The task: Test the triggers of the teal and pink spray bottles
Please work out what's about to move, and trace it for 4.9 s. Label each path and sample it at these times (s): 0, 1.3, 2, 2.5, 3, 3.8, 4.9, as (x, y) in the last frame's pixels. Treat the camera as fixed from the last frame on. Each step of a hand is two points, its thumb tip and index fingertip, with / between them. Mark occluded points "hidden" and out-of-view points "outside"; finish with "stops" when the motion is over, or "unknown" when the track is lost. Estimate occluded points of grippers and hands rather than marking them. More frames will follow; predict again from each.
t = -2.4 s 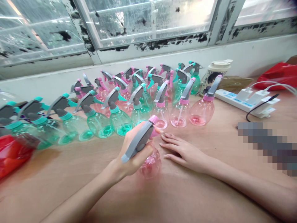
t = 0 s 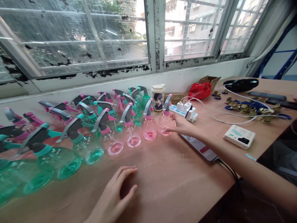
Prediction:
left hand: (134, 183)/(138, 174) outside unknown

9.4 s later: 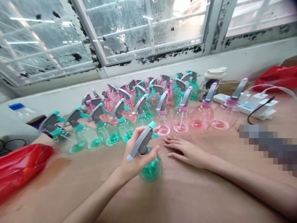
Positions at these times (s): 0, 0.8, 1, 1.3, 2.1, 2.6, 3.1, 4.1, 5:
teal spray bottle: hidden (145, 157) (118, 168) (43, 169) (47, 151) (47, 147) (46, 143) stops
teal spray bottle: (65, 137) (65, 137) (65, 137) (65, 137) (65, 137) (65, 137) (67, 143) (121, 181) (152, 162)
right hand: (169, 155)/(162, 145) (169, 155)/(162, 146) (170, 157)/(163, 148) (172, 158)/(166, 148) (88, 195)/(84, 188) (75, 172)/(70, 173) (64, 157)/(57, 149) (124, 207)/(119, 162) (168, 170)/(160, 150)

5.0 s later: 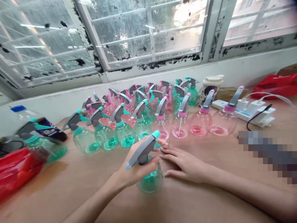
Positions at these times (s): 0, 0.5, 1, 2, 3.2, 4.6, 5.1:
teal spray bottle: (149, 169) (150, 166) (150, 166) (148, 160) (148, 162) (148, 160) (149, 159)
left hand: (160, 157)/(163, 147) (155, 155)/(157, 152) (158, 155)/(164, 147) (152, 149)/(158, 144) (153, 151)/(151, 152) (158, 149)/(156, 146) (157, 149)/(161, 135)

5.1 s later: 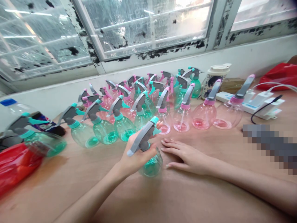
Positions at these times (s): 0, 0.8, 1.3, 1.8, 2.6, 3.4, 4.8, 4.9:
teal spray bottle: (149, 153) (149, 154) (150, 154) (150, 154) (50, 170) (63, 143) (59, 137) (59, 137)
teal spray bottle: (83, 130) (83, 130) (83, 130) (83, 130) (83, 130) (83, 130) (74, 154) (75, 160)
left hand: (157, 143)/(162, 128) (158, 144)/(160, 136) (161, 144)/(158, 130) (162, 151)/(153, 125) (51, 169)/(47, 163) (63, 140)/(55, 133) (80, 157)/(66, 150) (81, 164)/(69, 156)
right hand: (168, 169)/(161, 149) (169, 169)/(161, 149) (169, 169)/(160, 149) (168, 169)/(161, 149) (172, 166)/(164, 152) (149, 182)/(140, 166) (84, 177)/(81, 150) (80, 185)/(81, 152)

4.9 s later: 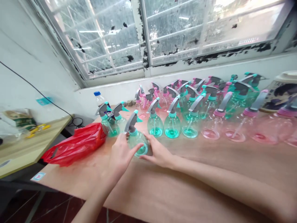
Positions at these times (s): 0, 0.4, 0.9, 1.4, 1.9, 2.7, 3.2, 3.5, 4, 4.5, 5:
teal spray bottle: (137, 139) (171, 155) (220, 159) (220, 153) (216, 154) (219, 153) (222, 154) (222, 152) stops
left hand: (142, 142)/(132, 135) (179, 159)/(167, 136) (225, 149)/(227, 134) (222, 144)/(225, 138) (218, 146)/(221, 140) (223, 146)/(225, 140) (223, 149)/(228, 145) (226, 144)/(232, 132) (224, 145)/(224, 140) unknown
right hand: (140, 158)/(142, 133) (174, 183)/(174, 144) (219, 184)/(203, 152) (217, 160)/(204, 149) (218, 156)/(206, 146) stops

